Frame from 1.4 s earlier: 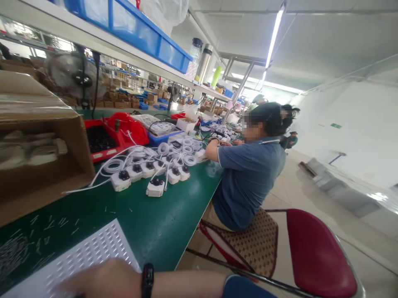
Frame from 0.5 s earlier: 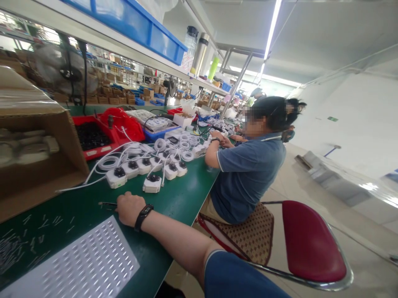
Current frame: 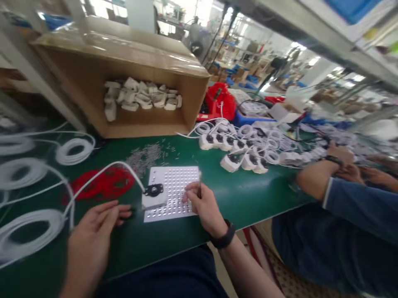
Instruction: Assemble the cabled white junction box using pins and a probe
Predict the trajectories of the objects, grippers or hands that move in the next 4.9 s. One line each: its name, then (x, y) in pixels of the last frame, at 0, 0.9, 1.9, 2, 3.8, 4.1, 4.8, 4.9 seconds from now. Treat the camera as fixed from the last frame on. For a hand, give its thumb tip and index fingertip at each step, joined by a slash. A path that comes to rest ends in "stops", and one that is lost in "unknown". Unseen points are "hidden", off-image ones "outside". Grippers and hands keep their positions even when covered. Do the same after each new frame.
metal tweezers probe: (200, 187) (160, 206) (174, 192) (175, 191) (200, 187) (220, 172) (226, 167) (227, 165)
white junction box with coiled cable: (154, 196) (151, 195) (154, 192) (153, 192) (195, 177) (232, 167) (230, 160) (231, 159)
left hand: (119, 208)/(117, 204) (142, 210)/(143, 213) (152, 206)/(151, 186) (152, 206)/(151, 185) unknown
right hand: (187, 191)/(187, 188) (171, 206)/(161, 208) unknown

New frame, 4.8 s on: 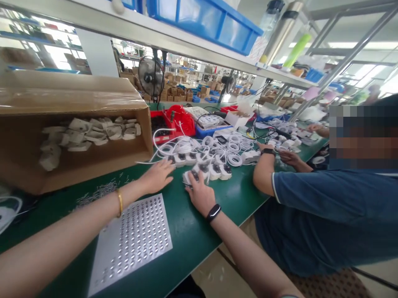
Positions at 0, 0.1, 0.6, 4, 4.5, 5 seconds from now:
metal tweezers probe: (188, 186) (188, 184) hidden hidden outside outside
left hand: (173, 177)/(178, 168) (169, 188)/(175, 176) (191, 184)/(190, 169) unknown
right hand: (188, 190)/(189, 174) (190, 188)/(192, 171) (206, 175)/(207, 178) unknown

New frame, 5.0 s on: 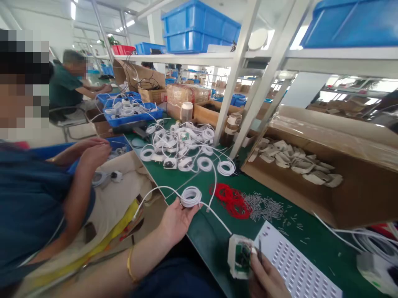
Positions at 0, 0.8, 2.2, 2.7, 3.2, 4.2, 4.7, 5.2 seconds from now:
metal tweezers probe: (259, 251) (262, 255) (245, 178) (249, 178) (267, 159) outside outside outside
white junction box with coiled cable: (241, 257) (245, 248) (244, 255) hidden hidden (247, 257) (254, 252) (257, 250)
left hand: (181, 198)/(190, 193) (247, 268)/(245, 234) (236, 271)/(247, 232) (246, 269)/(251, 242) unknown
right hand: (246, 249)/(239, 249) (245, 256)/(251, 245) (242, 182)/(240, 183) (241, 177)/(241, 181) (249, 165)/(248, 171) outside outside outside

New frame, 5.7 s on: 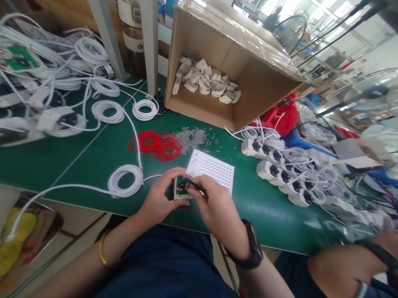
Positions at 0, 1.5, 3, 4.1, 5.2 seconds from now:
metal tweezers probe: (195, 185) (187, 170) (203, 169) (199, 187) (224, 144)
white junction box with coiled cable: (183, 188) (184, 189) (187, 195) (186, 189) (188, 190)
thin red rubber ring: (185, 199) (184, 189) (187, 194) (186, 189) hidden
left hand: (189, 202)/(184, 173) (187, 207)/(175, 178) (186, 209)/(182, 184) (182, 185)/(183, 173) (179, 200)/(185, 173)
right hand: (191, 189)/(189, 188) (185, 174)/(186, 177) (194, 178)/(195, 182) (194, 188)/(188, 179) (209, 144)/(205, 151)

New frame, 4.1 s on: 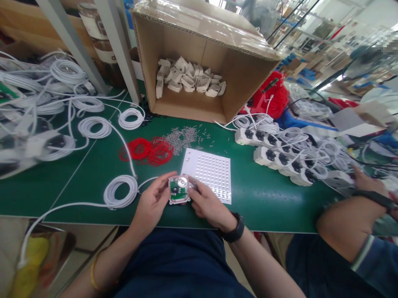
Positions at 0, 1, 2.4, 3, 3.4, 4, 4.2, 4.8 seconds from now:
metal tweezers probe: (192, 185) (210, 139) hidden hidden (208, 183) (202, 192) (201, 197) (201, 194)
left hand: (173, 186)/(175, 174) (176, 201)/(177, 174) (179, 203)/(179, 175) (165, 173)/(165, 154) (186, 208)/(183, 181) (180, 206)/(175, 181) stops
right hand: (186, 187)/(182, 179) (195, 141)/(193, 149) (189, 197)/(181, 196) unknown

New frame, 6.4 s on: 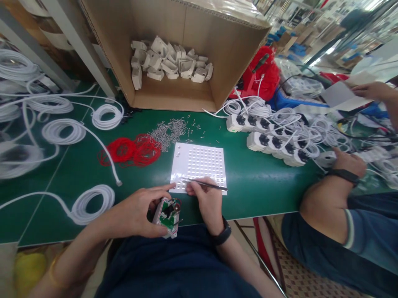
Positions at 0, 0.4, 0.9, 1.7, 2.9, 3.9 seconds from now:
metal tweezers probe: (208, 185) (208, 185) (207, 186) (190, 181) (187, 180) (228, 184)
white junction box with coiled cable: (168, 216) (168, 215) (154, 186) (159, 189) stops
left hand: (166, 230)/(178, 202) (165, 228)/(176, 205) (157, 203)/(146, 173) (165, 207)/(153, 177) (164, 206)/(153, 177) (161, 204)/(149, 180)
right hand: (192, 180)/(194, 182) (192, 181)/(193, 184) (193, 184)/(197, 185) (179, 183)/(182, 183) (173, 183)/(176, 183) (207, 173)/(199, 164)

